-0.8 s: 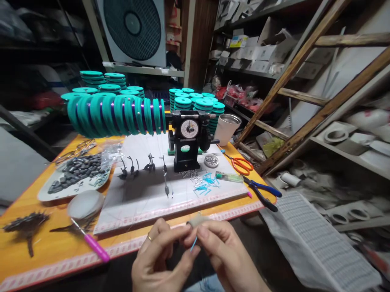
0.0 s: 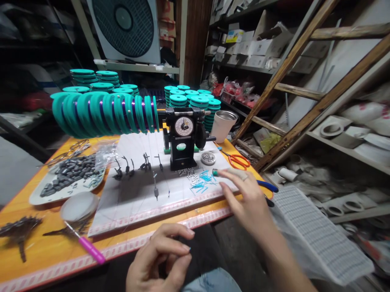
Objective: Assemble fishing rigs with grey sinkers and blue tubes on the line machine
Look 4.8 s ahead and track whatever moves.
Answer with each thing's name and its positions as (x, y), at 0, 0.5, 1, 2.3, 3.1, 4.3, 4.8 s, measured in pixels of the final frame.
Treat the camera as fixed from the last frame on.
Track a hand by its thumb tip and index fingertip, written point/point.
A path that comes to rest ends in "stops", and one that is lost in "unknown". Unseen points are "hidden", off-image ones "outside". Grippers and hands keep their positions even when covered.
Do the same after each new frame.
small blue tube: (199, 244) (205, 244) (207, 242) (200, 243) hidden (169, 263) (175, 251)
green lighter: (216, 173) (237, 215) (217, 249) (247, 193) (221, 182) stops
left hand: (187, 251)/(186, 258) (194, 243)/(199, 239) (195, 243)/(203, 247) (190, 245)/(191, 251) (166, 251)/(165, 251) (171, 261)/(171, 265) (171, 252)/(171, 260)
right hand: (218, 187)/(213, 176) (243, 211)/(223, 212) (217, 232)/(215, 262) (242, 196)/(232, 187) (178, 252)/(171, 251) (166, 262)/(166, 261) (173, 249)/(176, 250)

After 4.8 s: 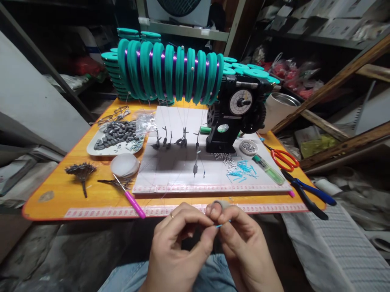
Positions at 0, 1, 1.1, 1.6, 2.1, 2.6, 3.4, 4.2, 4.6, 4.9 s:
small blue tube: (219, 225) (226, 230) stops
left hand: (210, 224)/(214, 232) (210, 232)/(219, 240) (211, 234)/(220, 243) (208, 234)/(217, 242) (208, 238)/(217, 247) (206, 234)/(217, 244) (207, 237)/(217, 245) (208, 233)/(218, 246) (207, 237)/(217, 246) (208, 237)/(218, 246)
right hand: (222, 224)/(220, 225) (225, 234)/(221, 235) (225, 235)/(221, 235) (223, 235)/(220, 239) (223, 237)/(220, 240) (222, 235)/(218, 240) (222, 236)/(219, 241) (221, 232)/(218, 238) stops

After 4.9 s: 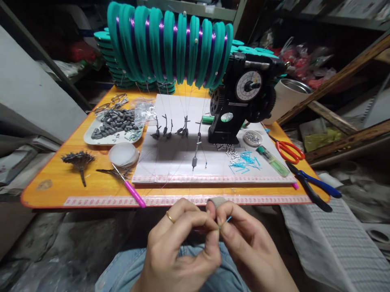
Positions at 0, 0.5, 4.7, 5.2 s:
left hand: (209, 226)/(219, 235) (203, 216)/(213, 221) (108, 176)/(118, 168) (186, 183)/(194, 177)

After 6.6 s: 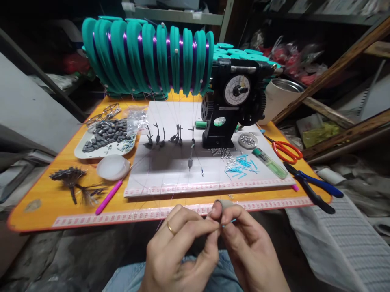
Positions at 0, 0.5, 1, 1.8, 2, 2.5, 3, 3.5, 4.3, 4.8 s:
small blue tube: (232, 221) (230, 223) (229, 223) (226, 223) (237, 223) (263, 224) (243, 221) (231, 225) hidden hidden
left hand: (208, 227)/(221, 229) (208, 230)/(221, 233) (204, 231)/(218, 231) (204, 232)/(221, 225) (219, 236)/(231, 225) (210, 220)/(224, 224) (205, 224)/(215, 232) (204, 223)/(213, 231) (206, 222)/(214, 238) (205, 223)/(214, 243)
right hand: (224, 222)/(223, 227) (224, 224)/(223, 228) (220, 225)/(220, 226) (218, 224)/(216, 231) (224, 232)/(222, 241) (252, 221)/(247, 226) (231, 226)/(233, 228) (222, 227)/(220, 229) (220, 231)/(220, 233) (217, 230)/(220, 237)

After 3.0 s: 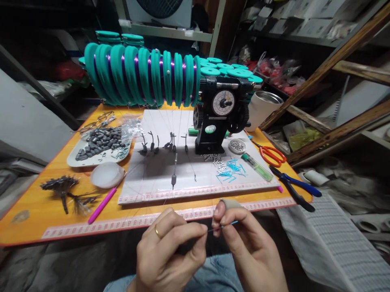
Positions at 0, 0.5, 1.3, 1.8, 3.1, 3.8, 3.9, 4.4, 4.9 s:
small blue tube: (232, 223) (221, 227) hidden hidden hidden hidden hidden (182, 212) (175, 210)
pink-handled needle tool: (280, 189) (280, 189) (280, 189) (280, 189) (280, 189) (296, 205) (299, 208) (253, 257) (231, 256)
left hand: (197, 228)/(207, 234) (197, 226)/(204, 233) (198, 225)/(205, 240) (197, 227)/(205, 244) (201, 216)/(206, 216) (198, 207)/(204, 209) (198, 207)/(200, 201) (194, 210)/(177, 198) (186, 210)/(176, 197)
right hand: (221, 228)/(222, 229) (212, 229)/(211, 231) (210, 233)/(210, 235) (208, 232)/(211, 238) (281, 186)/(280, 176) unknown

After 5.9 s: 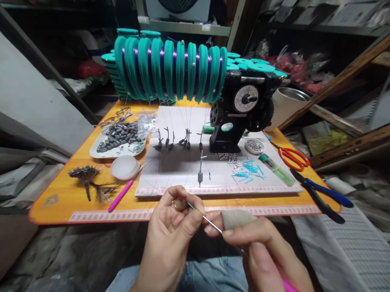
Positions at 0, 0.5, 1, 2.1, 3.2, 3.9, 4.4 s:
small blue tube: (191, 205) (194, 202) (207, 211) (216, 223) hidden hidden hidden
pink-handled needle tool: (348, 246) (384, 241) (303, 179) (301, 192) stops
left hand: (209, 208)/(190, 196) (209, 205)/(187, 189) (209, 203)/(198, 206) (203, 218)/(208, 227) (204, 226)/(215, 229) (199, 206)/(202, 208) (201, 206)/(206, 209)

